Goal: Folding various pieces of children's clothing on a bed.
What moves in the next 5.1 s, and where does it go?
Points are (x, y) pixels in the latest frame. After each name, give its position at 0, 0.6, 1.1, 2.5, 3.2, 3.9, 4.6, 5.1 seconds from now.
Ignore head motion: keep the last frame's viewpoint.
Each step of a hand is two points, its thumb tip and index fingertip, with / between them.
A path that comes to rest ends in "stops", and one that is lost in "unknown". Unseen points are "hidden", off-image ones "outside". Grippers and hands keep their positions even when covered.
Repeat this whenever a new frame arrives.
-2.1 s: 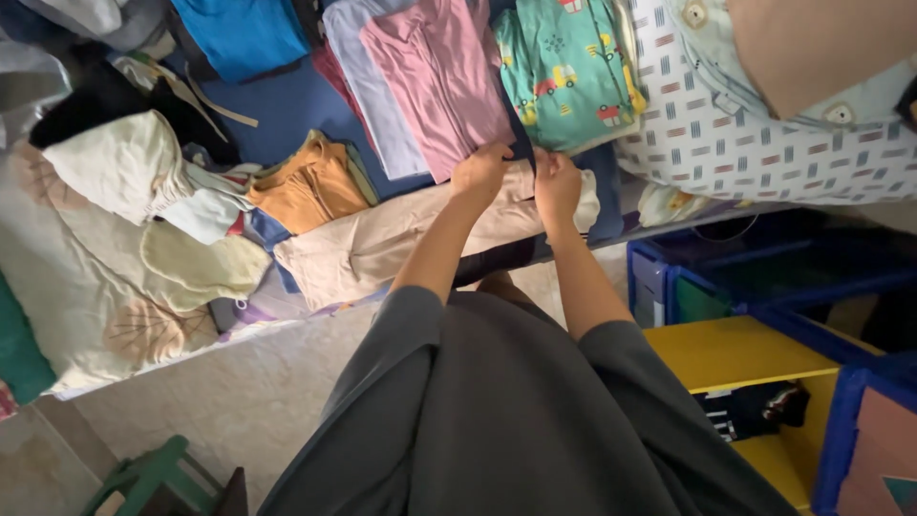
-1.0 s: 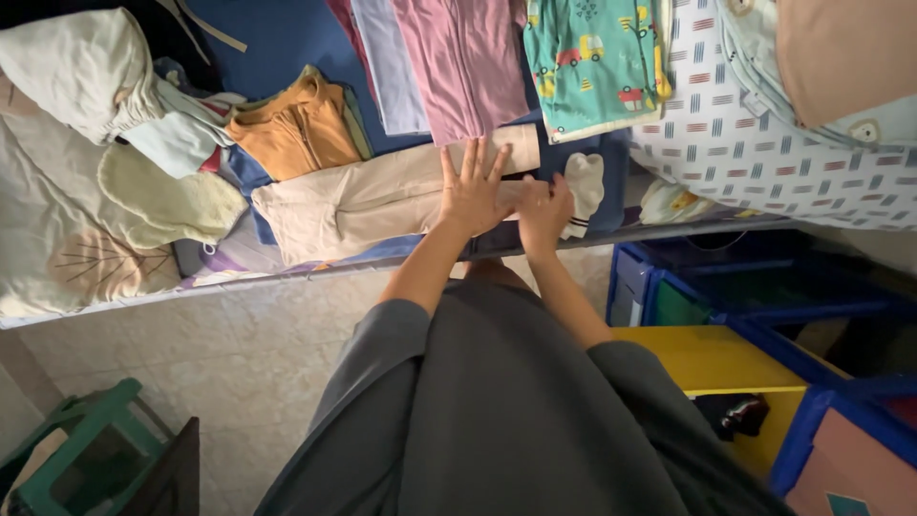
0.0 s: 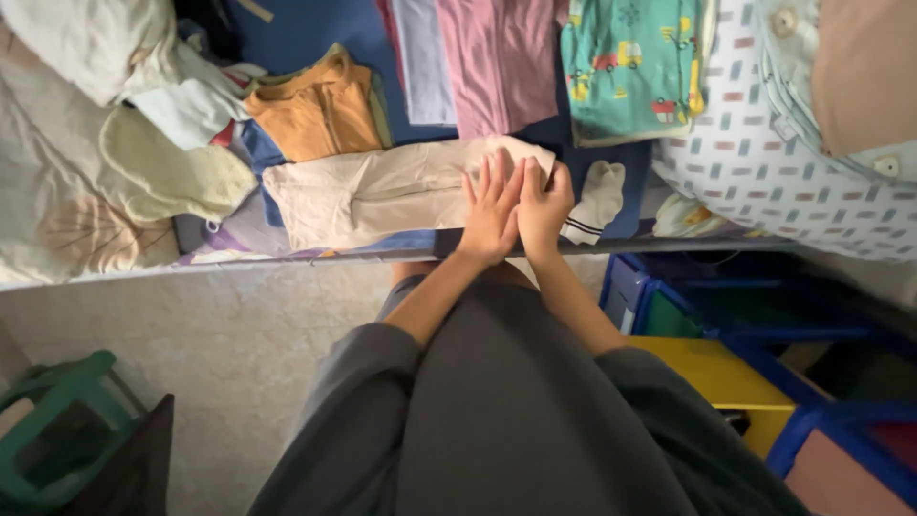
beige zip-up baby romper: (401, 191) (282, 221) (277, 210) (251, 190) (296, 179) (233, 224) (197, 188) (233, 169)
left hand: (528, 211)/(520, 164) (234, 219)/(303, 180) (297, 202)/(296, 182) (317, 179)/(339, 167) (338, 229)/(330, 224) (326, 236)/(324, 240) (330, 220)/(293, 205) (386, 200)/(330, 154)
right hand: (532, 161)/(535, 167) (292, 195)/(300, 178) (371, 177)/(369, 154) (367, 226)/(355, 216) (400, 200)/(409, 200) (262, 116)/(261, 88) (278, 46)/(280, 34) (337, 107)/(333, 80)

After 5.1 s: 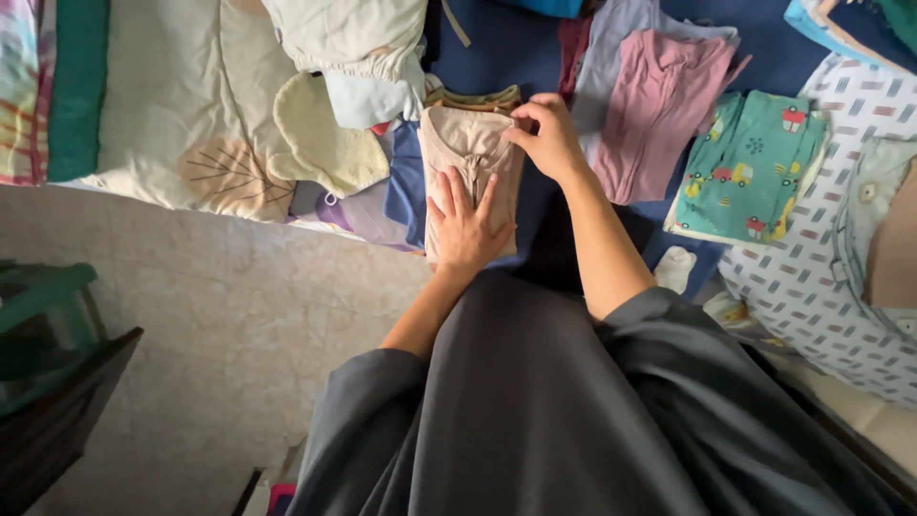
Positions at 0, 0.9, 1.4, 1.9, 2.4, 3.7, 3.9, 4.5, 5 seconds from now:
beige zip-up baby romper: (471, 172) (492, 188) stops
pink zip-up baby romper: (659, 115) (659, 115) (686, 98) (684, 116) (684, 116) (677, 91) (674, 88) (670, 90) (668, 95)
pale lavender zip-up baby romper: (605, 72) (605, 72) (628, 91) (620, 112) (620, 112) (616, 82) (614, 75) (610, 82) (608, 87)
dark gray baby garment: hidden hidden (634, 160) hidden hidden (578, 141) (586, 137) (569, 144) (575, 157)
left hand: (512, 228)/(493, 174) (509, 194)/(485, 127) (476, 247)/(422, 235) (491, 225)/(490, 223) (490, 221)/(482, 209) (576, 173)/(546, 147) (583, 162)/(564, 150) (560, 169)/(551, 170) (581, 186)/(565, 158)
right hand: (507, 136)/(515, 114) (517, 192)/(572, 146) (640, 156)/(644, 128) (617, 216)/(667, 195) (613, 263)/(641, 252) (646, 169)/(657, 145) (648, 168)/(658, 147) (643, 167)/(653, 150) (639, 172)/(653, 154)

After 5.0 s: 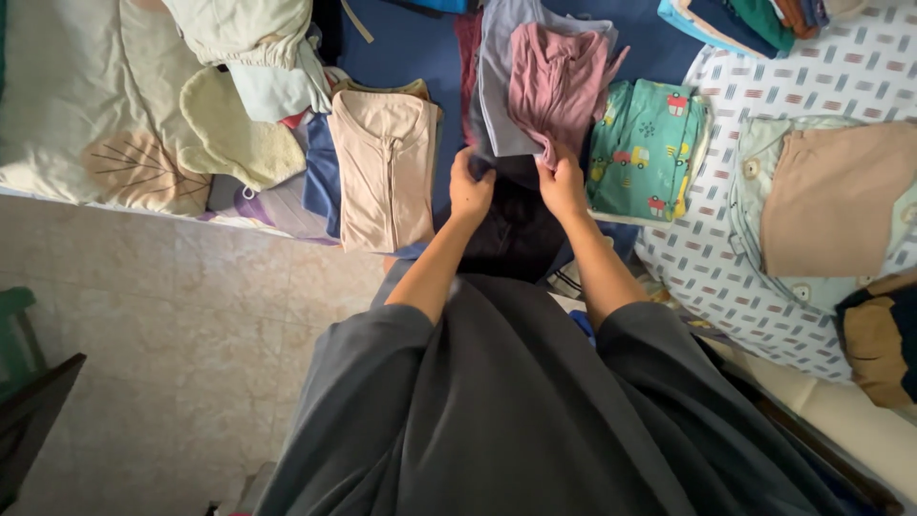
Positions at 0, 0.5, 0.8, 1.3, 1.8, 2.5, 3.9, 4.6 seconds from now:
pink zip-up baby romper: (557, 86) (561, 89) (560, 91) (567, 78) (556, 88) (509, 187) (541, 215) (568, 239)
pale lavender zip-up baby romper: (497, 79) (500, 76) (501, 79) (508, 64) (528, 90) stops
dark gray baby garment: (484, 149) (510, 158) (518, 158) (529, 129) hidden hidden hidden hidden
left hand: (494, 176)/(476, 151) (498, 169)/(496, 142) (511, 158)/(507, 145) (488, 157)/(485, 146) (488, 158)/(489, 153) (537, 176)/(550, 161) (561, 221)/(575, 220) (548, 241)/(542, 201)
right hand: (540, 156)/(549, 139) (544, 158)/(553, 139) (520, 175)/(541, 140) (542, 155)/(562, 150) (560, 145)/(567, 139) (498, 269)/(493, 243) (529, 264)/(575, 219) (644, 240)/(601, 203)

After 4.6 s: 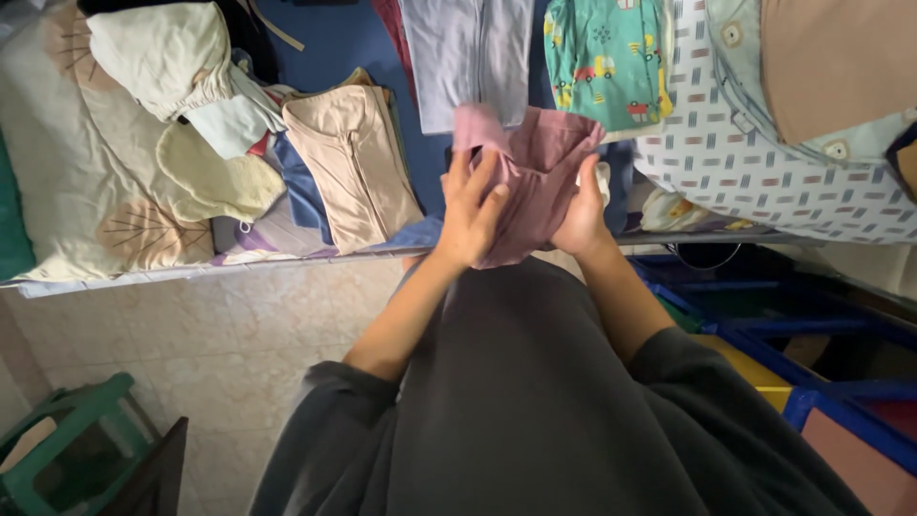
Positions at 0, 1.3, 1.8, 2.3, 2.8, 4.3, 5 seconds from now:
pink zip-up baby romper: (524, 179) (292, 157) (299, 173) (277, 163) (275, 156) (294, 156) (258, 135)
left hand: (500, 187)/(484, 149) (258, 153)/(310, 141) (322, 205)/(327, 201) (289, 160)/(261, 137) (269, 144)/(269, 142) (280, 130)/(284, 138) (360, 189)/(314, 148)
right hand: (588, 153)/(536, 130) (370, 195)/(366, 174) (356, 177)/(358, 167) (343, 138)/(358, 102) (345, 122)/(363, 112) (366, 104)/(376, 110) (312, 136)/(304, 85)

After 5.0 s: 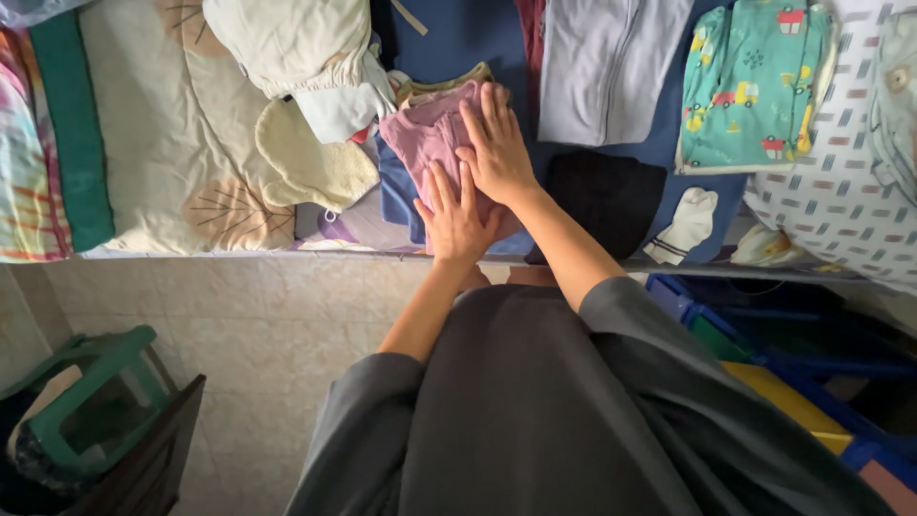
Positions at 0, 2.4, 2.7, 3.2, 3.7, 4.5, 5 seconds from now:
pink zip-up baby romper: (447, 155) (523, 294) stops
maroon zip-up baby romper: (529, 43) (527, 239) (494, 240) (457, 164) (514, 211) (592, 214) (529, 179)
left hand: (493, 205)/(459, 160) (536, 303)/(523, 246) (478, 319)/(456, 250) (448, 239)/(411, 207) (508, 287)/(521, 224) (411, 295)/(436, 234) (428, 230)/(420, 225)
right hand: (457, 146)/(468, 96) (581, 226)/(553, 216) (550, 253)/(529, 212) (508, 206)/(506, 165) (535, 324)/(523, 306) (829, 303)/(819, 266) (647, 259)/(639, 255)

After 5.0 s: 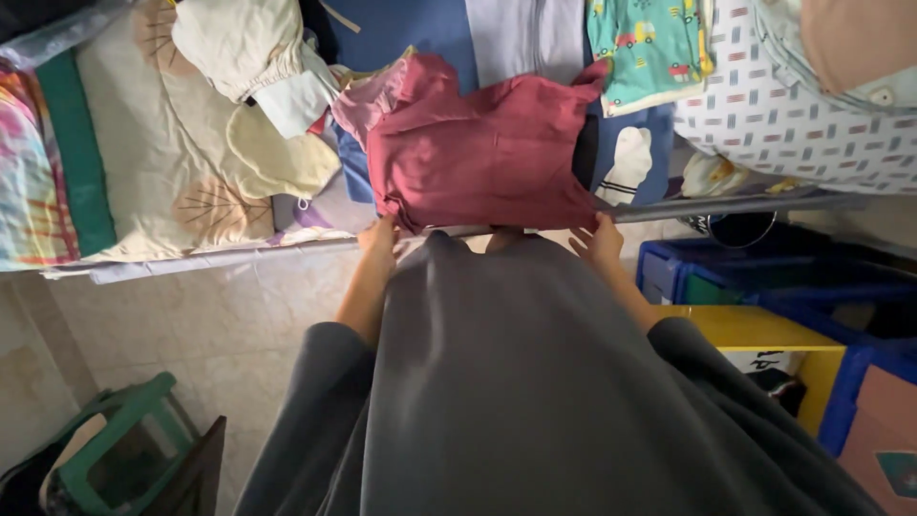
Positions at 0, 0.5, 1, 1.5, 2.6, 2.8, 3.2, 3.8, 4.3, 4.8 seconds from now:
maroon zip-up baby romper: (480, 158) (481, 132) (495, 126) (465, 109) (460, 139) (466, 144) (495, 80) (458, 135) (455, 142) (463, 138)
left hand: (390, 209)/(386, 212) (382, 185)/(374, 180) (363, 127)/(353, 120) (345, 122)/(330, 94) (348, 170)/(333, 140) (348, 173)/(332, 141) (301, 62)/(270, 20) (342, 189)/(335, 179) (368, 173)/(353, 179) (362, 168)/(352, 182)
right hand: (602, 212)/(595, 212) (626, 134)/(601, 139) (640, 110)/(619, 103) (592, 75)/(592, 89) (565, 154)/(576, 153) (591, 141)/(591, 140) (699, 52)/(710, 29) (596, 182)/(604, 154) (578, 188)/(588, 167) (590, 178)/(601, 169)

